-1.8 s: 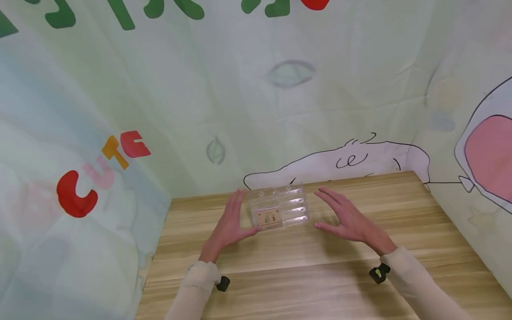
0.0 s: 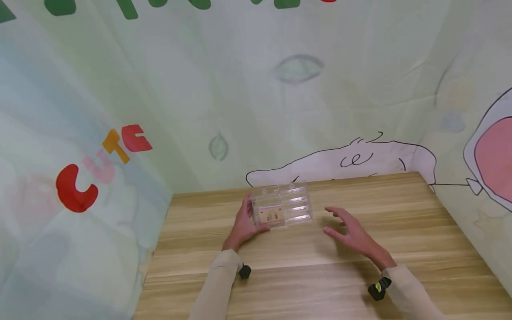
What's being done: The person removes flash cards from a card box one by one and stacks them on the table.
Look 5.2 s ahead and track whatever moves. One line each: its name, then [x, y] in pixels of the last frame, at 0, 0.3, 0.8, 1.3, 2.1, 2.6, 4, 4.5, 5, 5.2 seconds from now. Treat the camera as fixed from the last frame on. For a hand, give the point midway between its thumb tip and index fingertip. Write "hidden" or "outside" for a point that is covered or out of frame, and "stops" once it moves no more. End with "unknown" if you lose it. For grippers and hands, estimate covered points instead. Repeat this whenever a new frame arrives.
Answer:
peach flash card with small figures: [271, 215] [271, 215] [271, 215] [271, 215] [271, 216] [271, 217] [300, 210] [322, 220] [329, 231] [330, 233]
right hand: [314, 218] [310, 218] [287, 214] [273, 212] [272, 213] [271, 215] [294, 203] [314, 213] [321, 224] [322, 227]

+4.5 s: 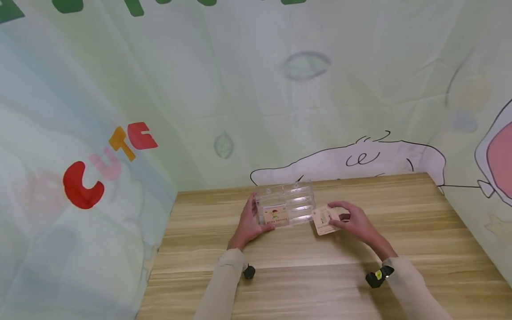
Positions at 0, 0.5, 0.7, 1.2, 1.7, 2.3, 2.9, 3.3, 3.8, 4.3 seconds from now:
peach flash card with small figures: [326, 220] [332, 231] [334, 234] stops
right hand: [318, 213] [325, 224] [326, 227] [326, 230] [326, 231] [325, 227] [302, 220] [282, 215] [276, 213] [276, 214]

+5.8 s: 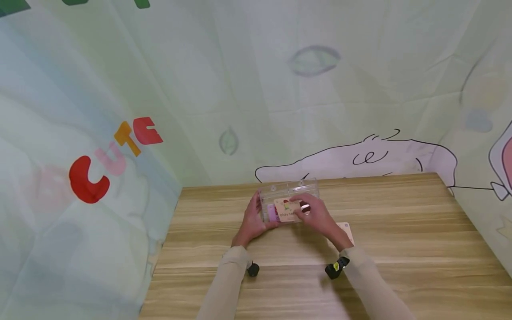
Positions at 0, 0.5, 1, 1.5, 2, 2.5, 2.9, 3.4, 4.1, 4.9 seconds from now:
peach play tennis flash card: [288, 210] [304, 207] [328, 217] [338, 229] stops
right hand: [282, 205] [299, 202] [321, 211] [331, 220] [333, 225] [333, 226] [331, 227] [331, 227] [332, 228] [329, 220]

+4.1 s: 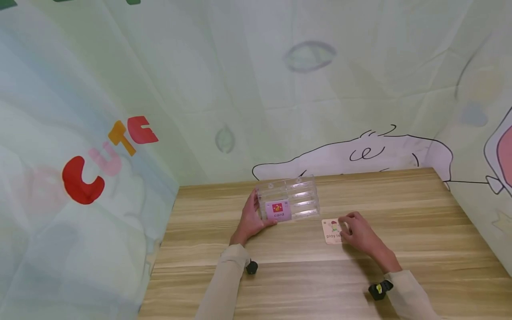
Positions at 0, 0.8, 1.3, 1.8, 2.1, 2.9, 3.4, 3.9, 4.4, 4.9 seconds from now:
pink flash card with red square picture: [278, 211] [278, 211] [278, 211] [278, 211] [278, 211] [277, 211] [275, 212] [274, 212] [278, 208] [295, 212]
right hand: [329, 225] [326, 217] [305, 212] [284, 209] [280, 207] [278, 209] [275, 211] [270, 212] [275, 207] [286, 204]

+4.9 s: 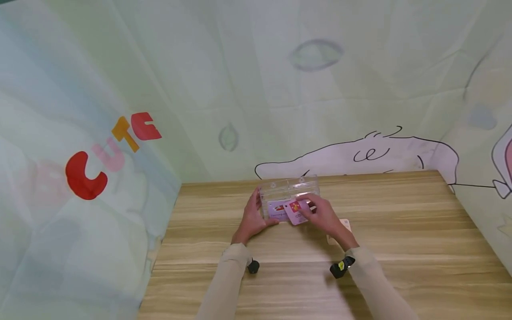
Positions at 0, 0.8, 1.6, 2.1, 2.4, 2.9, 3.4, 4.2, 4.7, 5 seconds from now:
pink flash card with red square picture: [298, 212] [330, 214] [340, 227] stops
right hand: [288, 204] [321, 206] [332, 218] [330, 221] [331, 223] [329, 223] [329, 224] [329, 224] [326, 216] [312, 211]

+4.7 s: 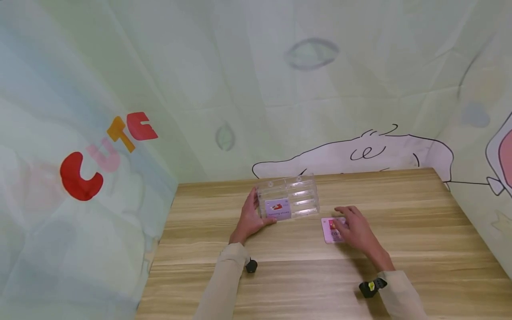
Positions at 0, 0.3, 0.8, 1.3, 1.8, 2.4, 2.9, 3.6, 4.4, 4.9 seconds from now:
right hand: [323, 214] [310, 210] [284, 208] [278, 206] stops

